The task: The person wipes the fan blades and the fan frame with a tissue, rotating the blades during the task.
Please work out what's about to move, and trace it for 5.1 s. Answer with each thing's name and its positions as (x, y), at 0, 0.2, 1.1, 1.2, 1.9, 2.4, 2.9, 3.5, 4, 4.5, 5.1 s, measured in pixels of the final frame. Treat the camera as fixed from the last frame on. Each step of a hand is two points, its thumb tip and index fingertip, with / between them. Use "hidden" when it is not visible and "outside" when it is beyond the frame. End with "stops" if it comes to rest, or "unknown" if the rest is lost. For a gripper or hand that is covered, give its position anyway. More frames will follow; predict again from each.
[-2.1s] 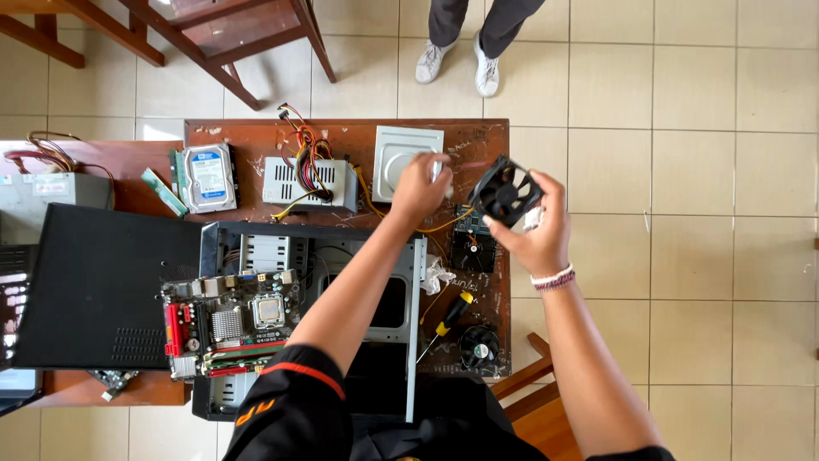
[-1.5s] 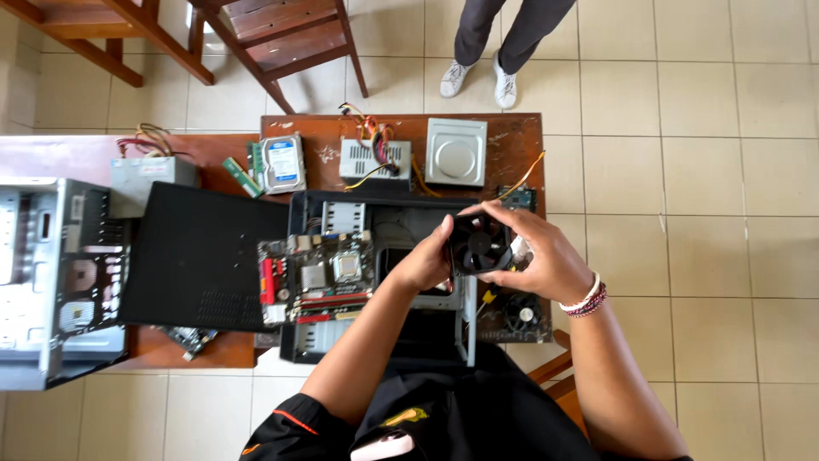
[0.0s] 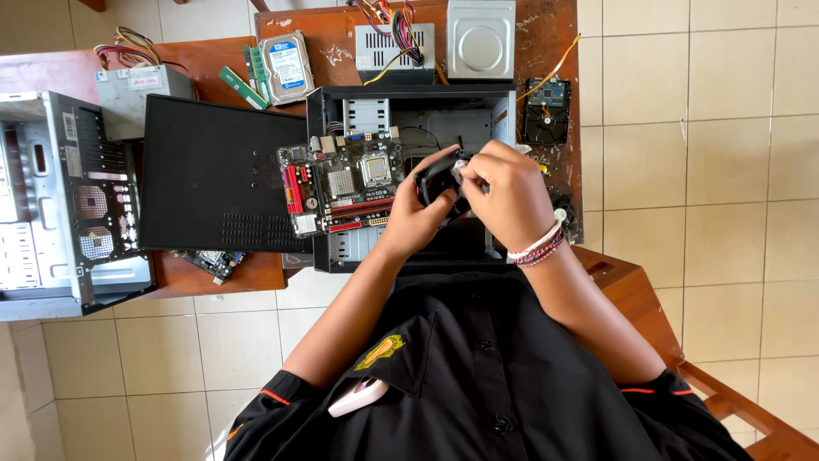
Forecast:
black computer case fan: (443, 181) (435, 175) (456, 179) (457, 178) (463, 172) (463, 177) (469, 175) (474, 176) (464, 176) (491, 180) (504, 176)
crumpled white tissue: (458, 170) (455, 167) (475, 172) (480, 172) (486, 164) (478, 177) (490, 170) (478, 192) (500, 182) (518, 172) (534, 144)
left hand: (449, 193)/(455, 146) (442, 186)/(446, 140) (462, 191)/(463, 143) (463, 189)/(465, 143) (473, 188)/(473, 137) (474, 191)/(473, 143) (479, 196)/(466, 137) (497, 198)/(469, 132) (482, 193)/(456, 133) (483, 198)/(468, 151) (497, 193)/(490, 188)
right hand: (470, 166)/(471, 179) (462, 175)/(452, 166) (479, 165)/(477, 171) (482, 159)/(476, 172) (490, 160)/(491, 159) (484, 168)/(480, 168) (496, 165)/(492, 169) (478, 185)/(480, 186) (502, 177)/(498, 172) (524, 164)/(520, 163) (554, 135)/(538, 132)

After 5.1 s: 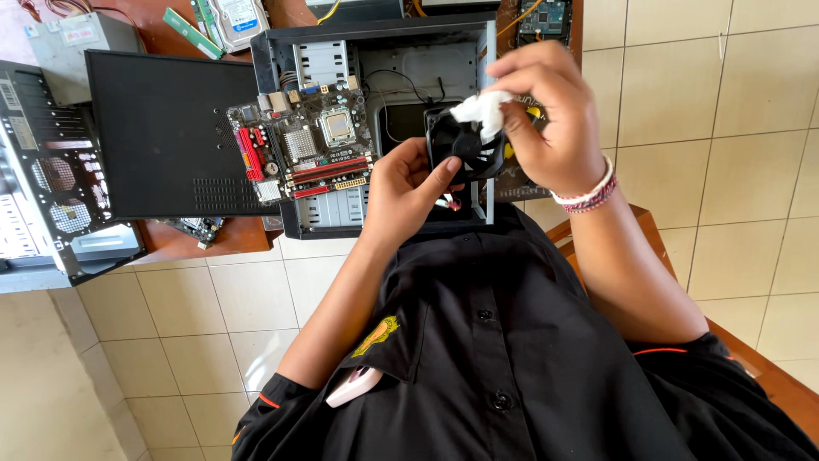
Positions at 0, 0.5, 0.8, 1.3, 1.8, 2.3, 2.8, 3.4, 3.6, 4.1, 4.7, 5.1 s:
black computer case fan: (465, 142) (447, 112) (444, 106) (444, 108) (447, 107) (446, 111) (443, 115) (441, 114) (443, 113) (445, 107) (435, 110) (435, 106)
crumpled white tissue: (482, 111) (445, 133) (428, 144) (427, 139) (425, 148) (437, 134) (451, 125) (453, 128) (448, 117) (450, 114) (465, 105) (466, 99)
left hand: (456, 163)/(451, 155) (438, 148)/(432, 146) (434, 146)/(426, 143) (428, 150)/(420, 138) (435, 149)/(421, 138) (438, 146)/(427, 136) (439, 141)/(433, 133) (435, 141)/(424, 134) (440, 144)/(427, 141) (438, 140)/(427, 139) (443, 135)/(428, 137) (433, 135)/(418, 147)
right hand: (502, 103)/(492, 94) (458, 129)/(448, 120) (436, 134)/(429, 137) (446, 123)/(437, 134) (438, 129)/(435, 148) (444, 129)/(444, 129) (461, 122)/(451, 116) (461, 128)/(450, 118) (456, 119)/(454, 118) (452, 113)/(452, 112) (476, 104)/(473, 101) (458, 97)/(465, 84)

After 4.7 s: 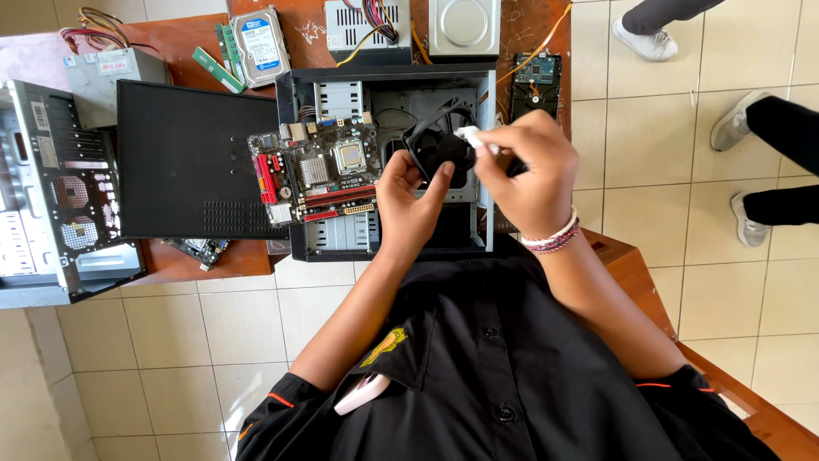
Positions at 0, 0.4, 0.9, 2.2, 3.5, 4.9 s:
black computer case fan: (443, 142) (443, 139) (451, 142) (432, 138) (456, 143) (462, 139)
right hand: (482, 137)/(480, 134) (466, 130)/(473, 119) (471, 142)/(471, 142) (475, 139)/(479, 139) stops

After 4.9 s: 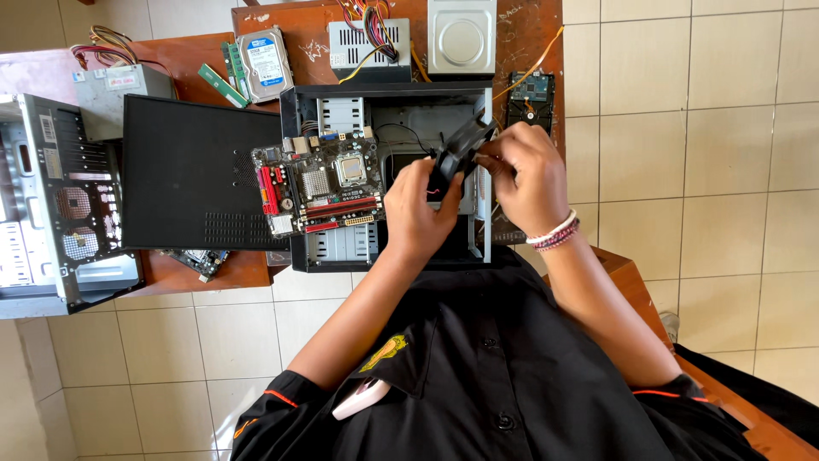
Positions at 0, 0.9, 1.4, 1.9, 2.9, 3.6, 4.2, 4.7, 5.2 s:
black computer case fan: (461, 151) (444, 137) (449, 144) (446, 142) (446, 138) (463, 147) (478, 168) stops
crumpled white tissue: hidden (485, 149) (470, 161) (477, 147) (491, 129) (529, 106) (504, 132) (498, 142) (496, 148)
left hand: (457, 173)/(440, 173) (447, 159)/(437, 162) (448, 168)/(439, 171) (453, 169)/(443, 174) (445, 164)/(438, 174) (458, 170)/(442, 181) (460, 186)/(452, 174) (454, 179)/(454, 169) (456, 181)/(456, 171)
right hand: (478, 148)/(483, 157) (491, 145)/(493, 148) (475, 161)/(480, 158) (487, 141)/(485, 160) (505, 123)/(507, 137) (548, 109)/(548, 118) (522, 137)/(510, 139) (506, 148)/(507, 152) (499, 150)/(506, 143)

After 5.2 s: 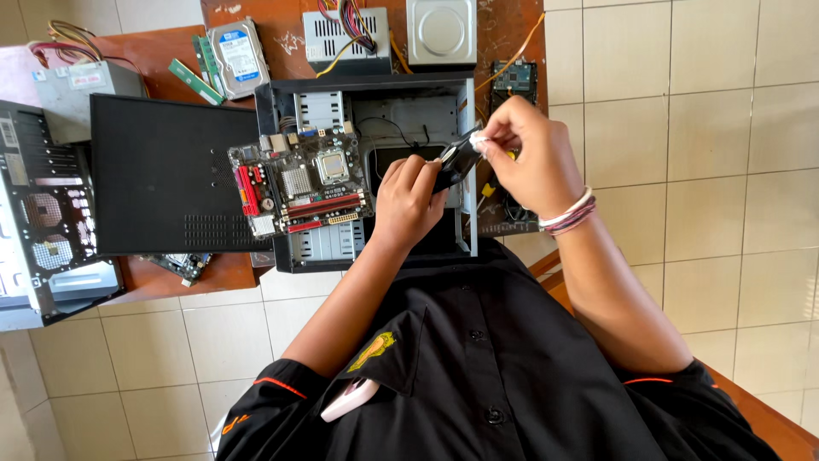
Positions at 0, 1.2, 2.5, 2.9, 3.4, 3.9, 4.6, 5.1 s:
black computer case fan: (458, 159) (454, 162) (468, 160) (455, 154) (453, 155) (482, 174) (486, 197) (466, 174)
crumpled white tissue: (479, 141) (503, 127) (505, 146) (451, 152) (530, 106) hidden hidden (494, 155)
left hand: (440, 175)/(440, 165) (436, 182)/(435, 167) (455, 177)/(450, 159) (442, 175)/(438, 159) (437, 171)/(435, 158) (447, 187)/(461, 189) (478, 205)/(479, 185) (465, 178)/(459, 179)
right hand: (482, 142)/(488, 135) (502, 127)/(513, 118) (515, 149)/(526, 160) (456, 155)/(462, 167) (543, 107)/(541, 115) (521, 175)/(513, 156) (513, 186)/(502, 163) (499, 163)/(494, 150)

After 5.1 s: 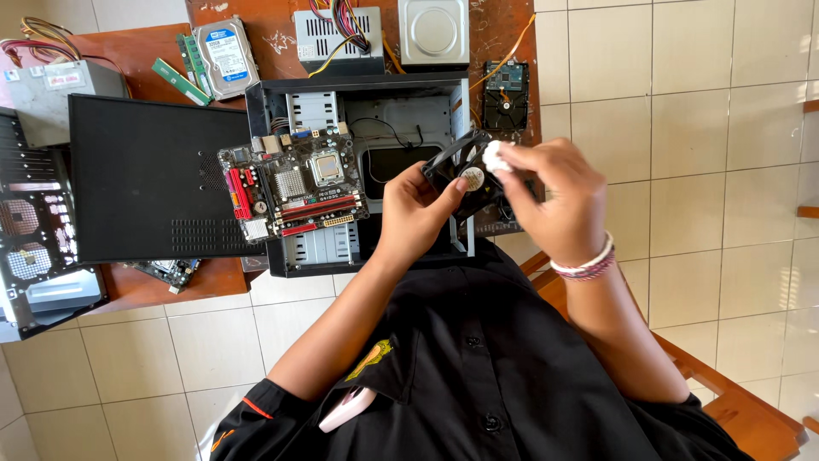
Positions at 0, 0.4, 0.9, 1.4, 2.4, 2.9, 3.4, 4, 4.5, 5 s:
black computer case fan: (466, 175) (454, 172) (425, 168) (394, 171) (382, 164) (382, 163) (393, 162) (380, 148) (360, 164) (362, 175)
crumpled white tissue: (496, 156) (480, 162) (452, 166) (444, 162) (407, 153) (402, 157) (404, 153) (412, 202) (378, 222) (366, 254)
left hand: (465, 179)/(458, 180) (457, 187)/(446, 184) (427, 185)/(418, 184) (396, 188)/(384, 188) (391, 170)/(370, 179) (389, 168)/(375, 180) (387, 173)/(385, 171) (345, 152)/(363, 152) (355, 162)/(383, 180) (373, 177)/(383, 199)
right hand: (501, 164)/(497, 151) (488, 163)/(486, 171) (466, 172)/(464, 180) (455, 171)/(471, 183) (418, 158)/(416, 158) (418, 162)/(413, 163) (424, 151)/(421, 160) (423, 195)/(420, 172) (392, 212)/(391, 166) (371, 233)/(351, 166)

